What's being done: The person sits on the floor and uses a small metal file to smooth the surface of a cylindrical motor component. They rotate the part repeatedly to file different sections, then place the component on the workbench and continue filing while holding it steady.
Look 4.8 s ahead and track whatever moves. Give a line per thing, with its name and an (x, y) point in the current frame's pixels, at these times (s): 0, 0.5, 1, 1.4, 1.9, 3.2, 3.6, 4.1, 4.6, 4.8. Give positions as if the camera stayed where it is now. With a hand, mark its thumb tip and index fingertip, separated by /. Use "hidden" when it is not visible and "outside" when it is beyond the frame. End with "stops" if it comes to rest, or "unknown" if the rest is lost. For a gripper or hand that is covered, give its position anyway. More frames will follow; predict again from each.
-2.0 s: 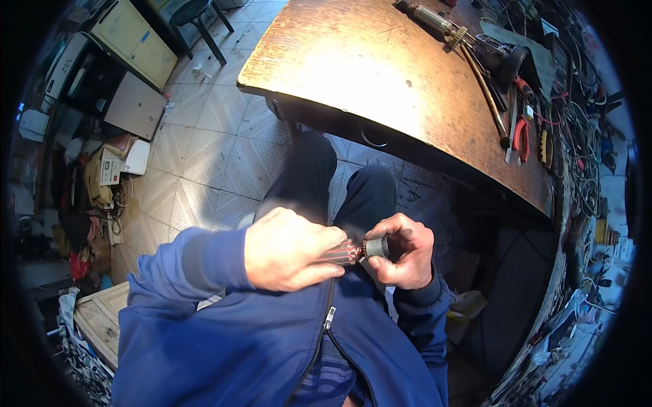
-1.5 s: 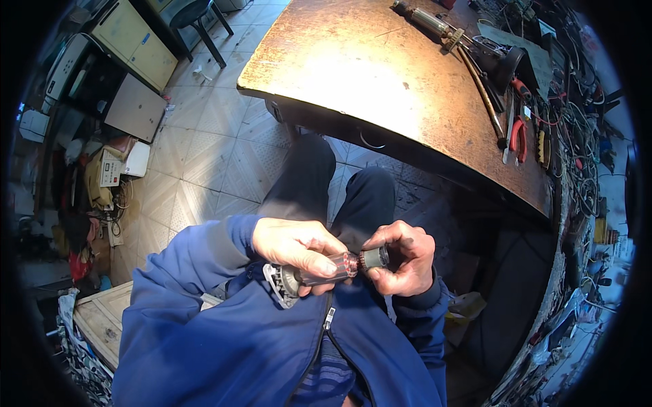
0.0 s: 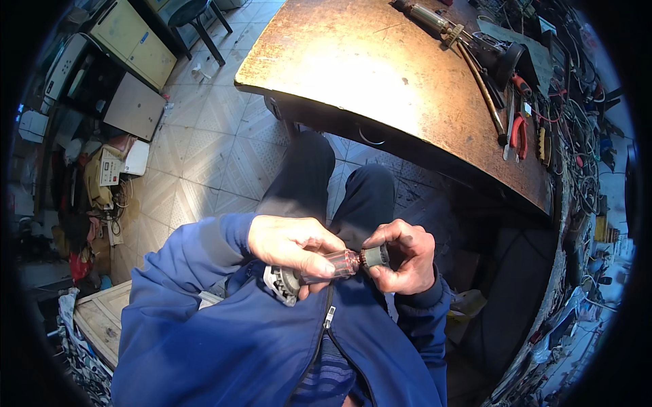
motor armature with metal end plate: (326, 269) (328, 265) (329, 261) (330, 260) (331, 263) (332, 265) (342, 258) (335, 266) (348, 257) (336, 266)
left hand: (333, 279)/(342, 278) (331, 286)/(341, 258) (333, 280)/(349, 256) (333, 282)/(352, 246) (335, 283)/(345, 260) (336, 285)/(341, 262) (334, 272)/(341, 244) (339, 289)/(336, 273) (341, 272)/(345, 245) (334, 288)/(346, 253)

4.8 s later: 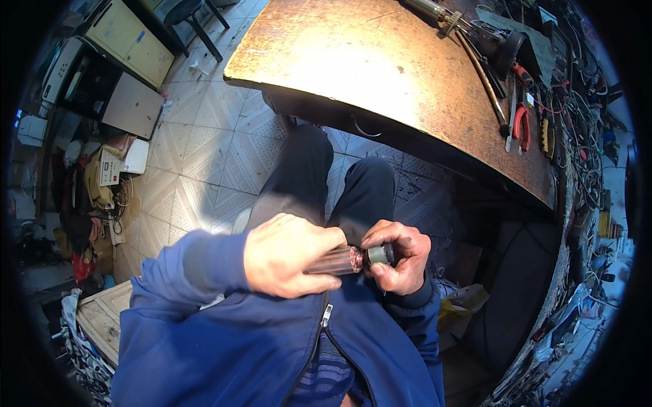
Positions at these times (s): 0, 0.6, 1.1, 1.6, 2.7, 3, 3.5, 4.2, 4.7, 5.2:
motor armature with metal end plate: (330, 263) (342, 255) (334, 270) (344, 255) (331, 277) (343, 252) (335, 267) (339, 247) (327, 270) (340, 242)
small gray-green sandpaper strip: (378, 255) (381, 246) (382, 256) (378, 256) (383, 260) (381, 240) (377, 252) (374, 232) (377, 252) (368, 235)
left hand: (328, 285)/(340, 249) (331, 274)/(340, 241) (338, 296)/(341, 277) (333, 277)/(341, 246) (329, 277)/(345, 299) (350, 274)/(347, 255) (345, 277)/(348, 280) (352, 269)/(346, 248) (332, 258)/(354, 287) (349, 264)/(346, 245)
right hand: (370, 264)/(368, 244) (374, 257)/(371, 236) (376, 266)/(370, 245) (371, 253)/(367, 234) (375, 275)/(364, 249) (370, 249)/(369, 232) (368, 261)/(362, 237) (365, 240)/(364, 226) (370, 258)/(358, 236) (360, 241)/(361, 225)

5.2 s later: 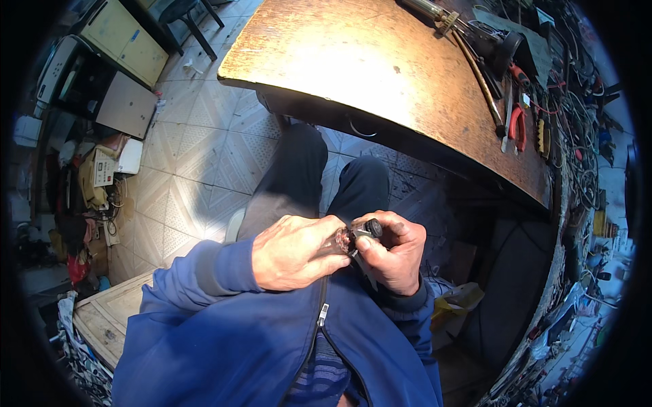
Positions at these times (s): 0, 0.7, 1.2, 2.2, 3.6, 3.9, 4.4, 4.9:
motor armature with metal end plate: (335, 243) (318, 270) (293, 217) (287, 177) (358, 9) (366, 17) outside outside
small gray-green sandpaper strip: (364, 236) (375, 245) (364, 208) (384, 202) outside outside outside outside
left hand: (345, 265)/(342, 246) (325, 243)/(346, 287) (291, 188)/(325, 213) (287, 174)/(324, 167) (387, 17)/(375, 19) (387, 31)/(378, 33) outside outside
right hand: (356, 242)/(356, 226) (368, 249)/(360, 230) (369, 216)/(360, 208) (364, 200)/(364, 194) outside outside outside outside

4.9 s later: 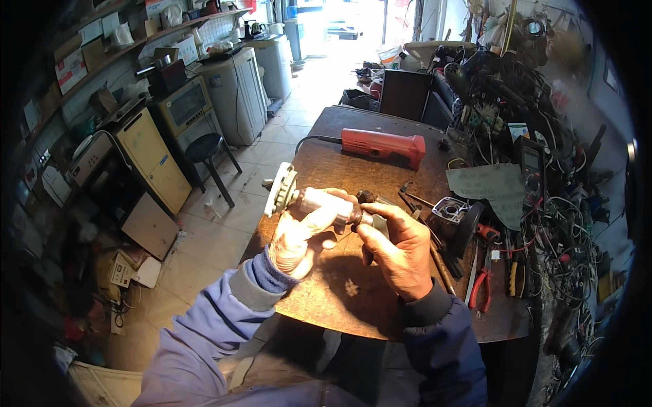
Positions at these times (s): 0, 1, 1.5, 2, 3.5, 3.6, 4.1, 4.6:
motor armature with metal end plate: (318, 203) (308, 207) (312, 208) (319, 219) (314, 211) (314, 210) (320, 217) (321, 218)
small gray-green sandpaper strip: (379, 223) (382, 207) (375, 218) (370, 231) (366, 238) (374, 231) (366, 233) (367, 235)
left hand: (329, 209)/(340, 194) (320, 216)/(324, 190) (332, 224)/(333, 189) (343, 236)/(347, 201) (337, 225)/(335, 194) (335, 224)/(332, 195) (342, 232)/(343, 204) (347, 232)/(342, 203)
right hand: (362, 230)/(363, 208) (383, 216)/(378, 215) (377, 220)/(378, 210) (374, 220)/(374, 221) (370, 227)/(372, 231) (378, 221)/(380, 224) (372, 223)/(374, 224) (369, 226)/(374, 232)

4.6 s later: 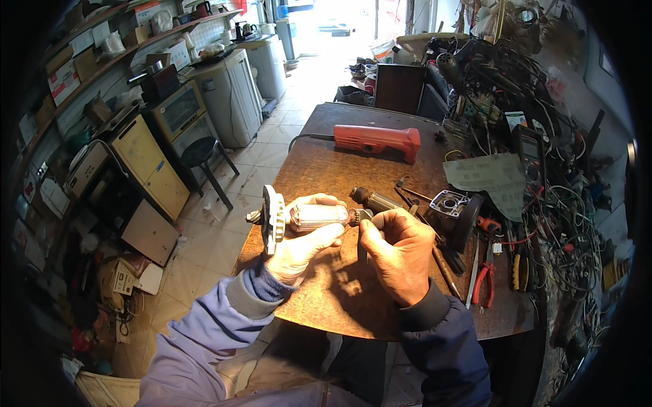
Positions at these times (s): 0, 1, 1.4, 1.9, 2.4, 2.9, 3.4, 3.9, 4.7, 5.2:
left hand: (340, 231)/(334, 201) (329, 217)/(326, 198) (342, 235)/(335, 205) (338, 236)/(334, 204) (341, 235)/(339, 201) (340, 236)/(345, 208) (339, 241)/(339, 208) (330, 228)/(328, 203) (327, 220)/(326, 200) (338, 236)/(333, 204)
right hand: (363, 224)/(369, 230) (367, 222)/(370, 224) (369, 221)/(372, 224) (365, 224)/(370, 228) (370, 222)/(376, 227) (368, 221)/(373, 226) (367, 221)/(369, 224) (380, 210)/(381, 215) (362, 226)/(363, 227) (365, 226)/(369, 230)

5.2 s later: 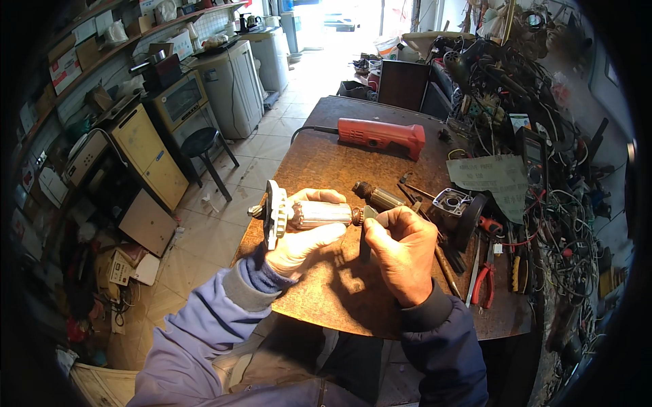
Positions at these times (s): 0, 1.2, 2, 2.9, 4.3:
motor armature with metal end plate: (314, 215) (314, 215) (314, 201) (312, 206) (318, 213)
small gray-green sandpaper strip: (365, 232) (375, 230) (368, 223) (365, 216) (370, 231)
left hand: (340, 231)/(337, 198) (335, 239)/(336, 196) (330, 216)/(331, 184) (334, 216)/(335, 192) (338, 234)/(338, 192)
right hand: (368, 222)/(372, 226) (380, 212)/(379, 215) (370, 215)/(374, 219) stops

